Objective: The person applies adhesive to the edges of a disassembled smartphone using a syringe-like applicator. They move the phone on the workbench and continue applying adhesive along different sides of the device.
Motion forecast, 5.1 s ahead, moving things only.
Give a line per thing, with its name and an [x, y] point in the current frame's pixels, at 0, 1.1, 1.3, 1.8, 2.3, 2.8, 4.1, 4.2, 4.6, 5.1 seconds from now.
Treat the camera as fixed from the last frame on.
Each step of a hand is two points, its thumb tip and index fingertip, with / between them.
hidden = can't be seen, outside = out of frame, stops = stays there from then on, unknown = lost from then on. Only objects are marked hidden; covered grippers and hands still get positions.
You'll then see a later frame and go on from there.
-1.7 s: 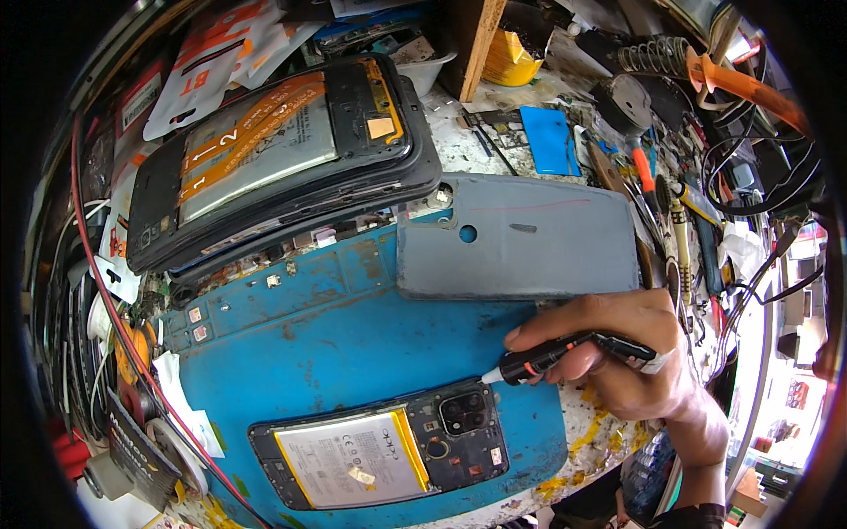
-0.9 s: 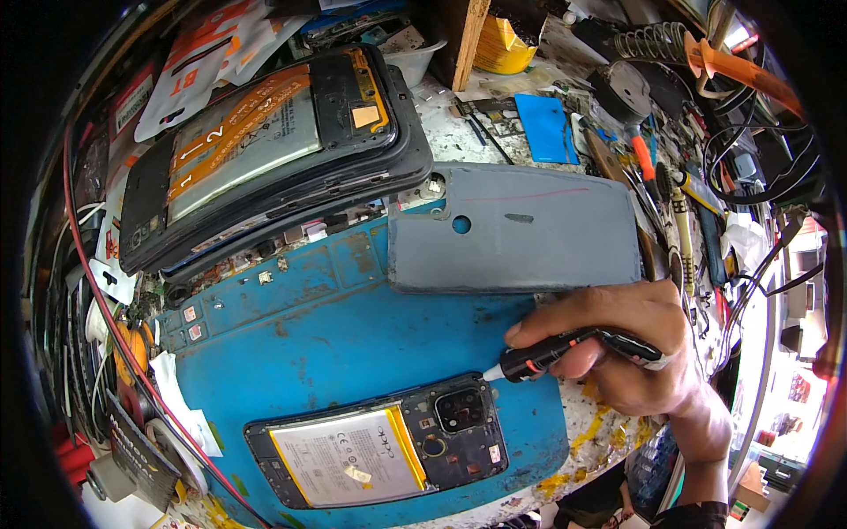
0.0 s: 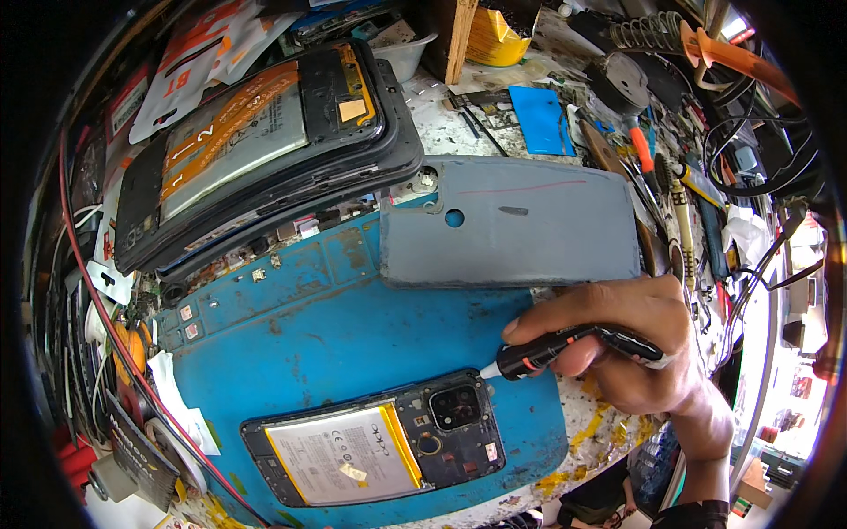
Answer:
black glue tube with white nozzle: [573, 343] [574, 353] [574, 354] [575, 353] [575, 365] [577, 368] [578, 391] [577, 397] [578, 397] [576, 388]
left hand: outside/[322, 526] outside/[319, 524] outside/[319, 524] outside/[318, 522] outside/[320, 523] outside outside outside outside outside
right hand: [566, 356]/[530, 330] [564, 350]/[534, 340] [559, 349]/[532, 340] [560, 356]/[532, 345] [560, 389]/[532, 353] [564, 415]/[533, 361] [565, 445]/[534, 385] [566, 446]/[535, 385] [567, 451]/[534, 386] [562, 438]/[533, 377]

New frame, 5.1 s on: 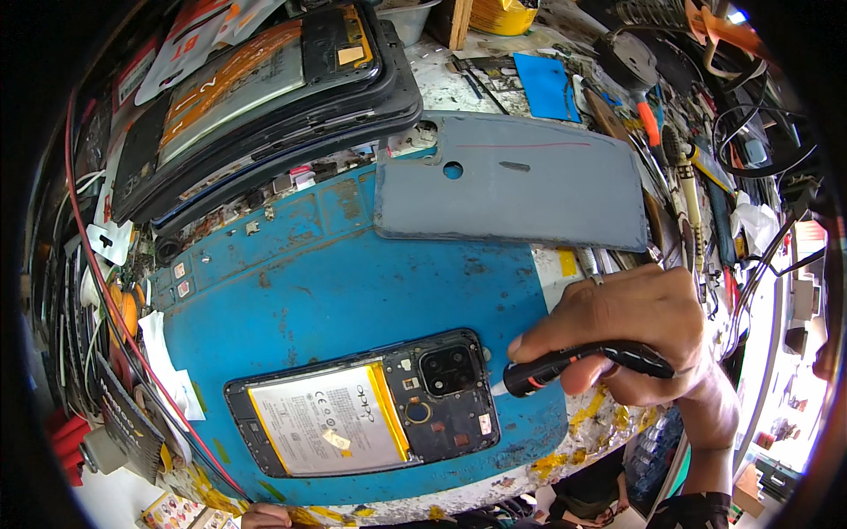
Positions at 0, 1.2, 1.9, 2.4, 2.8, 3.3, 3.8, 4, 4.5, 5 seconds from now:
black glue tube with white nozzle: [580, 354] [583, 387] [582, 399] [582, 410] [580, 421] [580, 418] [672, 240] [740, 223] [323, 487] [275, 459]
left hand: outside outside outside outside outside outside outside/[209, 510] [248, 521]/[227, 484] outside/[297, 511] outside/[321, 523]
right hand: [563, 408]/[533, 344] [548, 430]/[532, 375] [544, 440]/[532, 389] [542, 440]/[534, 396] [543, 450]/[534, 404] [543, 442]/[532, 403] [730, 235]/[633, 196] [798, 229]/[719, 184] [332, 479]/[312, 446] [284, 468]/[273, 425]

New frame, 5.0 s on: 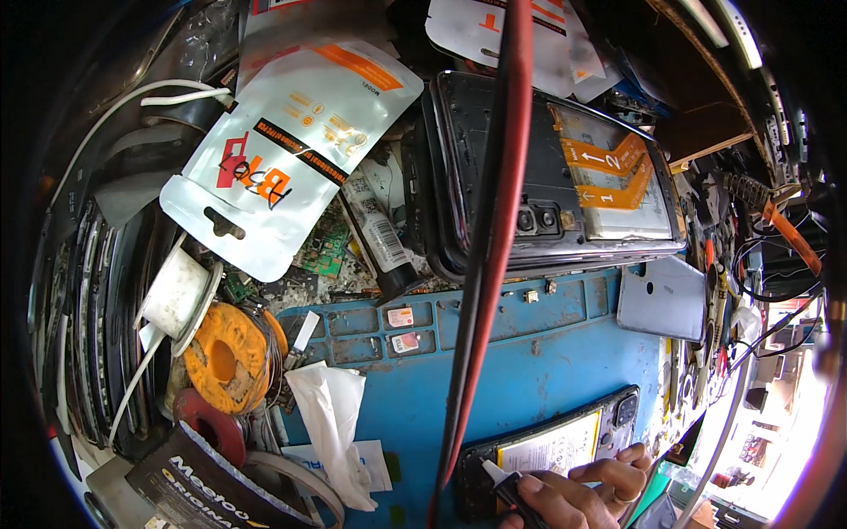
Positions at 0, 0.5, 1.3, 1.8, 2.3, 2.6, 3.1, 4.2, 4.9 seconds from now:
black glue tube with white nozzle: [523, 503] [524, 499] [524, 498] [529, 497] [537, 493] [536, 494] [533, 493] [557, 489] [560, 484]
right hand: [521, 508]/[528, 475] [524, 501]/[529, 475] [522, 496]/[534, 473] [522, 487]/[539, 469] [526, 484]/[546, 469] [522, 486]/[544, 468] [521, 488]/[542, 468] [552, 488]/[564, 464] [567, 474]/[570, 455]

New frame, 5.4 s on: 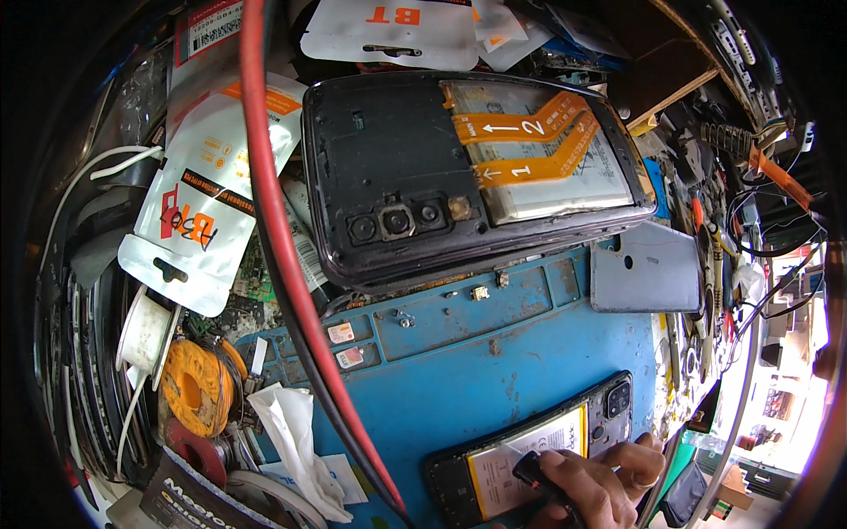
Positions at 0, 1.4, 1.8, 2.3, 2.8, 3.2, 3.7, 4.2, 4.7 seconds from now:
black glue tube with white nozzle: [548, 485] [581, 476] [557, 484] [563, 479] [567, 475] [572, 473] [584, 466] [584, 465] [594, 458]
right hand: [560, 477]/[558, 458] [588, 473]/[592, 444] [564, 478]/[566, 456] [566, 475]/[569, 452] [574, 471]/[575, 449] [580, 467]/[580, 445] [588, 460]/[592, 438] [594, 458]/[596, 434] [606, 452]/[604, 427]

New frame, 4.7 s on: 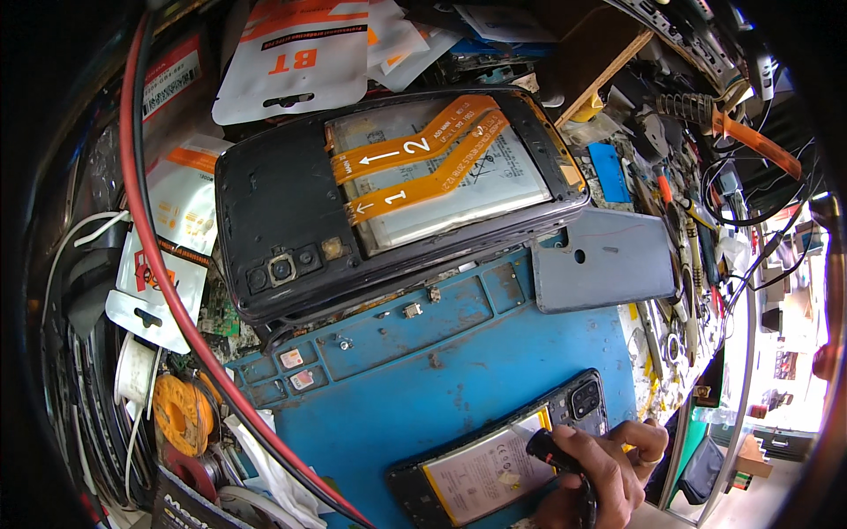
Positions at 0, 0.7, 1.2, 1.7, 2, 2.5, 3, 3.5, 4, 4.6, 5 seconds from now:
black glue tube with white nozzle: [562, 462] [580, 454] [569, 459] [570, 455] [577, 452] [573, 455] [573, 454] [584, 445] [586, 444] [590, 444] [597, 440]
right hand: [576, 454]/[570, 430] [557, 472]/[568, 428] [544, 470]/[556, 432] [545, 468]/[558, 429] [548, 469]/[560, 430] [542, 479]/[557, 432] [546, 470]/[561, 426] [559, 459]/[570, 424] [569, 457]/[577, 420] [572, 457]/[581, 418] [577, 458]/[587, 412]

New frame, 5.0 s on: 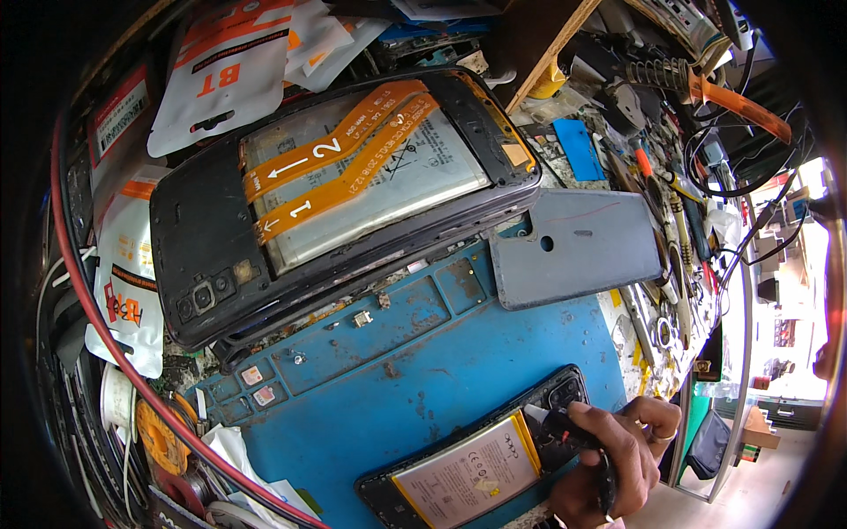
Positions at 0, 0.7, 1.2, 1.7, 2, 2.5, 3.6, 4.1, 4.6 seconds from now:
black glue tube with white nozzle: [584, 438] [592, 438] [584, 440] [592, 434] [590, 433] [587, 435] [605, 422] stops
right hand: [565, 457]/[570, 411] [565, 444]/[579, 415] [557, 449]/[568, 415] [565, 443]/[576, 408] [567, 442]/[580, 407] [563, 445]/[574, 410] [577, 437]/[589, 399] [586, 433]/[599, 391] [593, 433]/[605, 384]

